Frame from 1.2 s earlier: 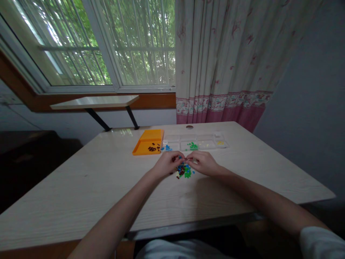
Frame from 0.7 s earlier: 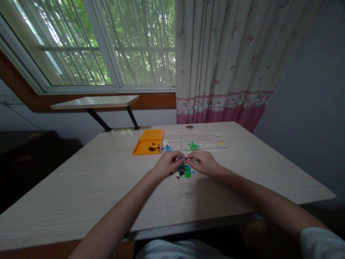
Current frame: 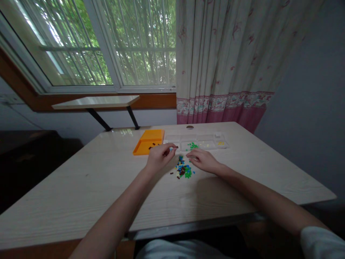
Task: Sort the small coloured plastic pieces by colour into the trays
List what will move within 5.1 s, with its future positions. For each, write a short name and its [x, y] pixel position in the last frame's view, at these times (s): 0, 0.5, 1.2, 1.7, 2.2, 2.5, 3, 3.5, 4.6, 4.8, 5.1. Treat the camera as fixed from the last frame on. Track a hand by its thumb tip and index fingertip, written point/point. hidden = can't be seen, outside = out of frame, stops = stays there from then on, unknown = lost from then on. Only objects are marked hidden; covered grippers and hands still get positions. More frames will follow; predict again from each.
small brown plastic piece: [177, 147] [178, 147] [163, 140] hidden hidden hidden hidden hidden hidden hidden hidden
small cream plastic piece: hidden hidden hidden [187, 159] [186, 161] [186, 159] [186, 159] [188, 157] [202, 143] [203, 142] [207, 139]
small brown plastic piece: [171, 173] [171, 173] [171, 173] [171, 173] [171, 173] [171, 173] [171, 173] [171, 173] [172, 171] [173, 170] [176, 168]
left hand: [175, 150]/[176, 148] [176, 150]/[177, 148] [162, 143]/[161, 142] [167, 150]/[167, 150] [185, 162]/[186, 161] [184, 161]/[185, 160] [184, 161]/[184, 160] [181, 158]/[181, 158] [173, 172]/[171, 171] [172, 170]/[171, 172] [175, 161]/[173, 165]
right hand: [191, 160]/[187, 157] [190, 164]/[184, 162] [189, 165]/[187, 165] [189, 159]/[187, 160] [187, 161]/[187, 163] [188, 159]/[187, 160] [187, 161]/[187, 160] [190, 158]/[189, 157] [204, 145]/[203, 144] [205, 144]/[204, 142] [209, 141]/[208, 139]

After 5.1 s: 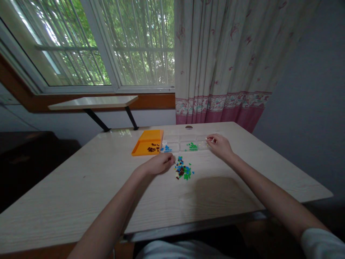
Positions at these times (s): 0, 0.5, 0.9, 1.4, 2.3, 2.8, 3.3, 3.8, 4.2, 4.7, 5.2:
small brown plastic piece: [175, 168] [181, 164] [185, 161] [186, 159] [178, 147] [154, 143] hidden hidden hidden hidden hidden
small green plastic piece: hidden hidden hidden hidden hidden hidden hidden [189, 160] [187, 159] [187, 158] [195, 148]
left hand: [174, 162]/[172, 165] [183, 158]/[182, 164] [185, 159]/[184, 165] [187, 161]/[186, 160] [176, 149]/[177, 148] [155, 143]/[154, 144] [168, 151]/[169, 152] [189, 163]/[188, 164] [186, 161]/[186, 163] [184, 159]/[185, 161] [177, 158]/[181, 154]
right hand: [208, 140]/[207, 139] [194, 155]/[192, 154] [188, 163]/[187, 161] [189, 161]/[188, 160] [192, 164]/[189, 165] [191, 164]/[187, 165] [191, 165]/[190, 164] [189, 162]/[190, 161] [190, 160]/[188, 160] [191, 159]/[189, 159] [198, 150]/[196, 149]

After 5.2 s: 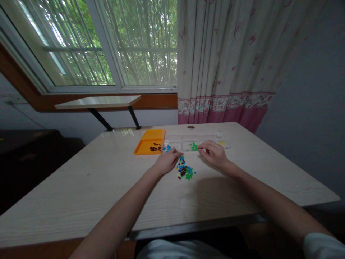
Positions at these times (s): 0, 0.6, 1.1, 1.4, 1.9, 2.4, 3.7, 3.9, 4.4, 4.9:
small blue plastic piece: hidden hidden hidden hidden hidden hidden [179, 147] [174, 142] [175, 143] [164, 145]
left hand: [179, 157]/[183, 154] [179, 161]/[184, 160] [177, 159]/[181, 159] [177, 160]/[180, 159] [179, 160]/[180, 161] [179, 158]/[180, 159] [177, 149]/[178, 149] [172, 145]/[173, 143] [173, 145]/[174, 143] [164, 145]/[163, 145]
right hand: [201, 150]/[198, 149] [201, 150]/[199, 150] [201, 149]/[199, 148] [200, 145]/[199, 145] [195, 154]/[193, 155] [192, 160]/[190, 160] [192, 164]/[191, 164] [193, 169]/[192, 168] stops

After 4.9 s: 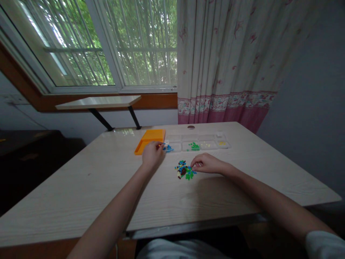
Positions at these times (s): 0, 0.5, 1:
left hand: [164, 145]/[164, 144] [179, 159]/[182, 159] [182, 161]/[186, 162]
right hand: [194, 170]/[191, 168] [194, 169]/[192, 170] [192, 163]/[191, 163]

